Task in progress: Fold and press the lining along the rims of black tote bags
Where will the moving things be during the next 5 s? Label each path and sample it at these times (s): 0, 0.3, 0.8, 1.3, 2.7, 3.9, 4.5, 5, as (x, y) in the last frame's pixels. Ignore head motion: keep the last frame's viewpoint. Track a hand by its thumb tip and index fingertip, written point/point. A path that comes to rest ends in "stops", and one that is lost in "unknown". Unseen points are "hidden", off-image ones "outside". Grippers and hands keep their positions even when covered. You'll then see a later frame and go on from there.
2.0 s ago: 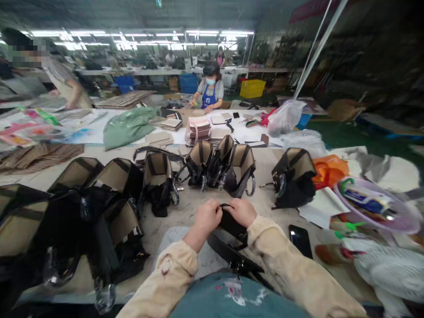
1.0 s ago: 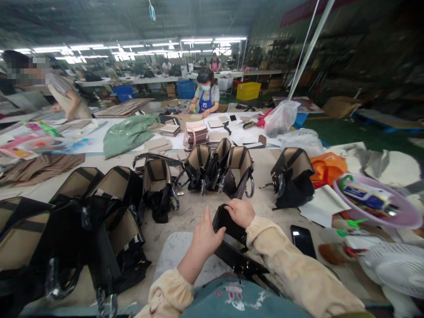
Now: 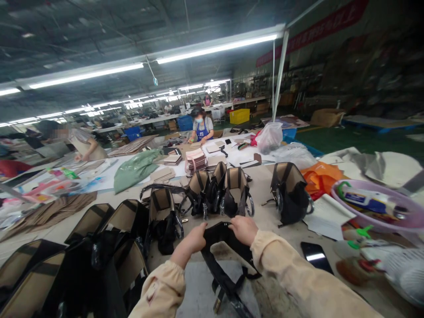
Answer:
black tote bag with black lining: (227, 252) (216, 266) (219, 273) outside outside stops
left hand: (201, 239)/(207, 222) (195, 242)/(205, 230) (203, 244)/(205, 239) (202, 290)/(204, 281) (224, 285)/(222, 272) (223, 274)/(219, 273) stops
right hand: (230, 224)/(233, 227) (225, 229)/(228, 233) (226, 233)/(230, 236) (232, 275)/(237, 276) (233, 283)/(233, 270) (230, 276)/(234, 273) (229, 273)/(235, 273) (229, 272)/(233, 270)

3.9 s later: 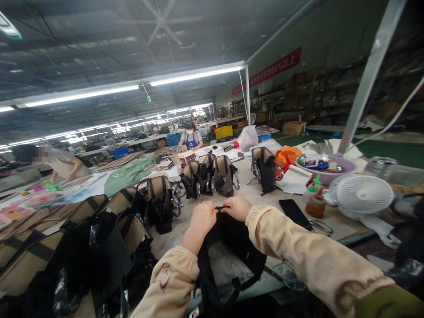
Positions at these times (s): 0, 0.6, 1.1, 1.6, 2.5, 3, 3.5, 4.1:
left hand: (216, 210)/(212, 212) (215, 210)/(212, 209) (215, 209)/(213, 209) (214, 210)/(212, 209) (211, 219)/(208, 218) (208, 217)/(206, 220) (205, 224)/(201, 219) (205, 216)/(201, 222)

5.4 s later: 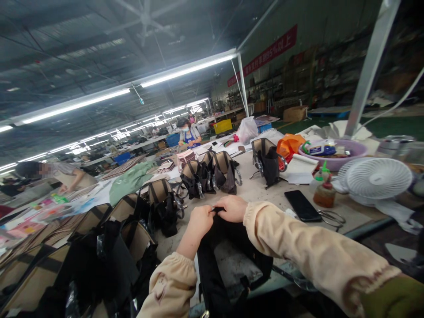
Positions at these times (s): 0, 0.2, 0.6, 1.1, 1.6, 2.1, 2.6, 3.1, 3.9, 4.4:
left hand: (213, 213)/(212, 216) (213, 212)/(212, 215) (203, 222)/(201, 223) (200, 221)/(198, 225) (206, 231)/(199, 227) (203, 218)/(200, 224) (205, 223)/(200, 220) (204, 216)/(201, 220) (202, 217)/(199, 223) (201, 216)/(198, 222)
right hand: (220, 213)/(213, 208) (216, 210)/(213, 210) (217, 210)/(216, 210) (212, 223)/(209, 209) (204, 224)/(209, 220) (209, 223)/(210, 217) (205, 220)/(210, 219) (212, 225)/(208, 213) (207, 218)/(210, 217) (207, 220)/(210, 217)

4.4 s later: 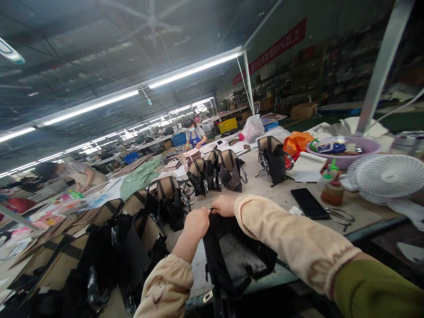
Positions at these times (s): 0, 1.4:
right hand: (214, 214)/(217, 212) (225, 206)/(229, 206)

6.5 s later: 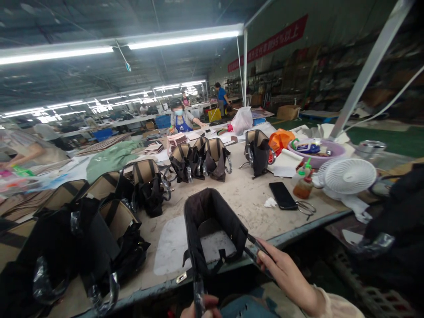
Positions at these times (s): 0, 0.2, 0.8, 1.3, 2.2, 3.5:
right hand: (261, 253)/(251, 238) (243, 260)/(232, 250) (242, 248)/(228, 233) (238, 222)/(218, 212) (231, 244)/(228, 226) (221, 224)/(221, 203)

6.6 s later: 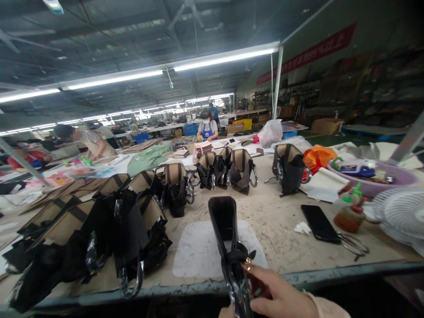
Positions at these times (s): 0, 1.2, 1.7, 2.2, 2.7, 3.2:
black tote bag with black lining: (227, 237) (229, 243) (225, 249) (230, 251) (228, 254) (233, 267)
right hand: (252, 301)/(239, 278) (229, 215)/(226, 214) (232, 225)/(232, 224) (234, 227)/(227, 215) (232, 226)/(226, 217) (221, 247)/(221, 246)

